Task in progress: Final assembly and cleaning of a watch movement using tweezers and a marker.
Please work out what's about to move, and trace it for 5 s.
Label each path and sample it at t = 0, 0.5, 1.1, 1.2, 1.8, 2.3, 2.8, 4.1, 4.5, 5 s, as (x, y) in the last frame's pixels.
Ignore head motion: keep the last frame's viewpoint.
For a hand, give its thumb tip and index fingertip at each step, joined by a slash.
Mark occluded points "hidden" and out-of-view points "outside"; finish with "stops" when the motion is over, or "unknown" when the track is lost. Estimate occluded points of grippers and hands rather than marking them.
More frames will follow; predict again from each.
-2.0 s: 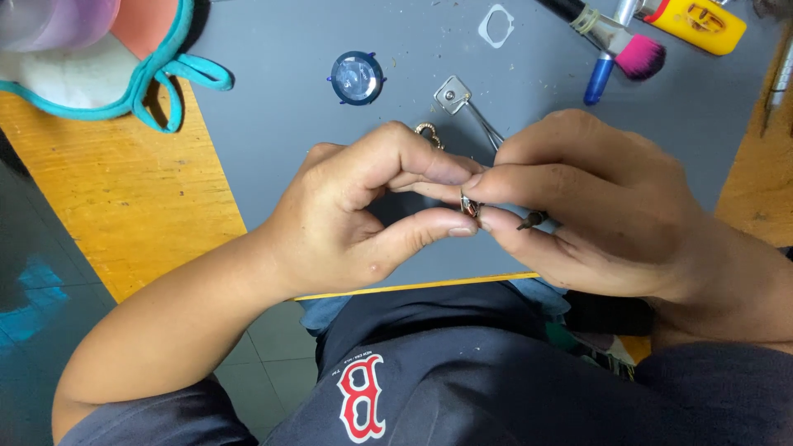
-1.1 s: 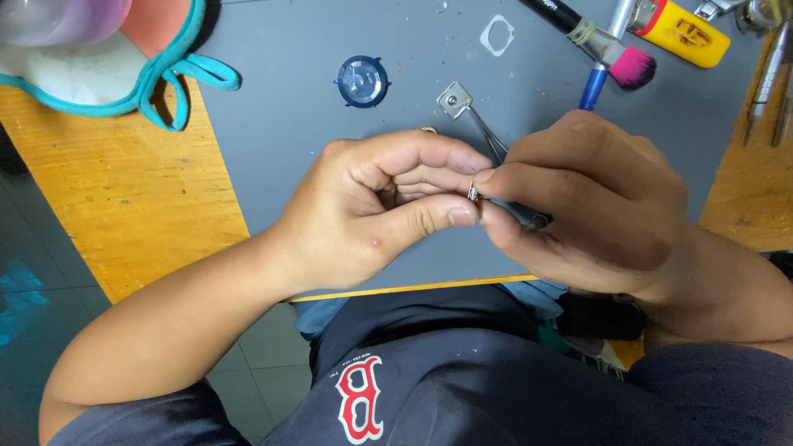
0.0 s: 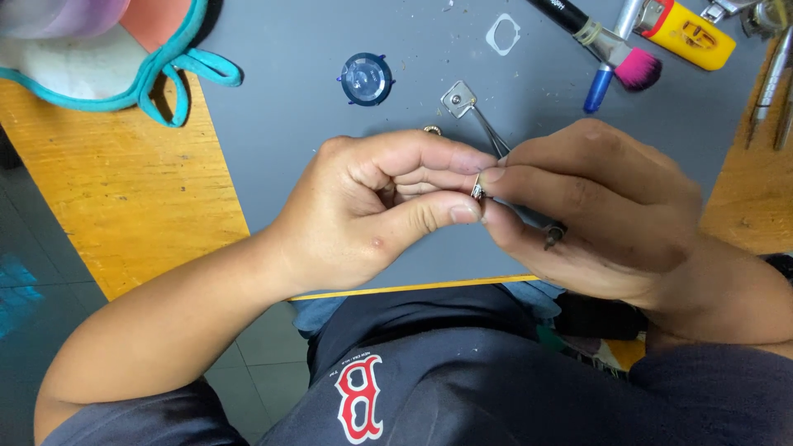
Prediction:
small square watch dial: (476, 186) (476, 187) (458, 144) (437, 119) (439, 114) (445, 143) (419, 103) hidden (457, 150) (424, 111)
metal watch movement: (481, 192) (480, 193) (522, 130) (499, 108) (465, 93) stops
black precision screwdriver: (545, 227) (554, 231) (611, 165) (569, 135) (527, 121) (582, 95) (517, 172) (542, 183) stops
blue and silver marker: (615, 46) (615, 46) (615, 46) (615, 46) (615, 46) (615, 46) (615, 46) (694, 71) (666, 83) (767, 114)
left hand: (474, 216)/(487, 166) (473, 215)/(487, 170) (459, 181)/(465, 122) (441, 151)/(441, 99) (441, 154)/(440, 87) (460, 161)/(452, 114) (392, 108)/(441, 78) (443, 174)/(476, 148) (450, 168)/(468, 139) (428, 133)/(438, 79)
right hand: (487, 192)/(488, 182) (485, 194)/(486, 185) (510, 134)/(540, 111) (502, 112)/(509, 91) (471, 136)/(470, 80) (532, 112)/(550, 69) (493, 178)/(497, 142) (762, 7)/outside (691, 14)/outside (650, 53)/(676, 2)

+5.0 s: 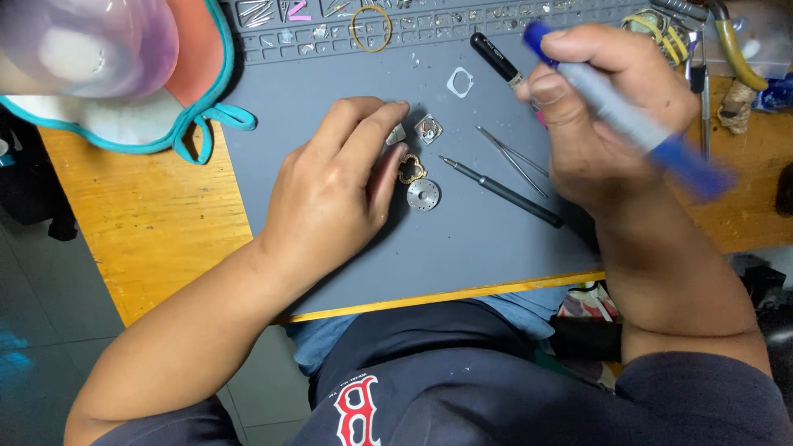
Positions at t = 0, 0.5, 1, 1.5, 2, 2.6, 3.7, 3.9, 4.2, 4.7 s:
blue and silver marker: (626, 114) (554, 38) (555, 34) (555, 38) (626, 133) (527, 226) (526, 231) (529, 229) (529, 232) (523, 240)
blue marker cap: (540, 40) (526, 120) (525, 122) (524, 123) (459, 85) stops
gold clover-shaped watch case: (410, 168) (410, 168) (407, 170) (411, 168) (407, 146) (425, 163) (428, 192) (427, 196) (427, 192) (425, 188)
left hand: (397, 147)/(401, 107) (385, 196)/(418, 143) (407, 180)/(399, 158) (413, 181)/(406, 160) (385, 133)/(435, 122) (395, 164)/(444, 127) (404, 188)/(451, 166) (407, 190)/(454, 168) (405, 184)/(453, 159) (403, 175)/(452, 165)
right hand: (538, 79)/(549, 47) (544, 72)/(516, 61) (546, 59)/(524, 67) (543, 68)/(529, 58) (573, 144)/(591, 116) (479, 226)/(480, 196) (470, 229)/(474, 200) (471, 229)/(477, 200) (473, 233)/(478, 201) (472, 234)/(477, 207)

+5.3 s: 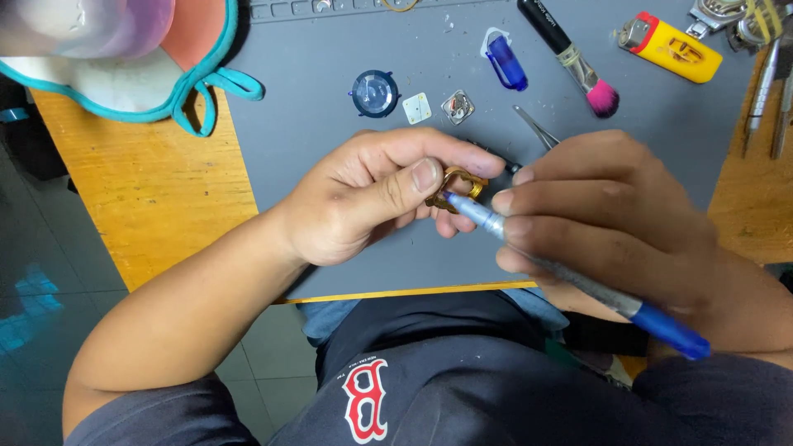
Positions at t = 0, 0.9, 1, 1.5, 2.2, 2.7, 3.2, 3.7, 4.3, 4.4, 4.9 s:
blue and silver marker: (576, 275) (610, 268) (601, 269) (607, 254) (593, 254) (591, 254) (592, 259) (597, 253) (583, 259) (589, 254) (579, 258)
gold clover-shaped watch case: (456, 190) (459, 195) (460, 193) (463, 183) (458, 172) (458, 168) (458, 166) (458, 168) (457, 175) stops
left hand: (434, 173)/(491, 168) (442, 183)/(494, 175) (442, 184)/(494, 175) (450, 186)/(488, 158) (449, 176)/(478, 143) (449, 179)/(474, 141) (447, 176)/(473, 140) (450, 179)/(473, 146) (444, 161)/(484, 149) (444, 160)/(485, 150) (444, 160)/(492, 156)
right hand: (504, 259)/(505, 225) (509, 257)/(515, 221) (506, 254)/(512, 221) (506, 242)/(516, 206) (501, 224)/(513, 196) (501, 230)/(513, 197) (501, 236)/(513, 199) (502, 232)/(515, 199) (505, 234)/(516, 195) (508, 230)/(519, 192) (508, 234)/(515, 200)

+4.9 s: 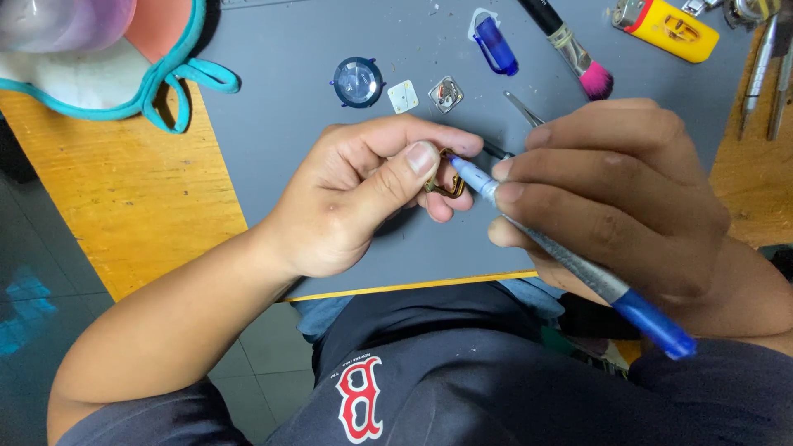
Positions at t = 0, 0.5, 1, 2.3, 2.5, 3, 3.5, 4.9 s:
blue and silver marker: (572, 256) (583, 261) (585, 269) (580, 281) (581, 282) (587, 285) (588, 287) (584, 280)
gold clover-shaped watch case: (444, 173) (447, 180) (448, 183) (448, 185) stops
left hand: (428, 155)/(480, 149) (429, 163)/(480, 154) (428, 166)/(481, 157) (429, 169)/(483, 161) stops
right hand: (498, 232)/(505, 196) (505, 242)/(509, 205) (504, 248)/(507, 215) (499, 262)/(499, 227) (498, 261)/(498, 229) (500, 270)/(501, 231) (501, 272)/(501, 234) (497, 263)/(508, 221)

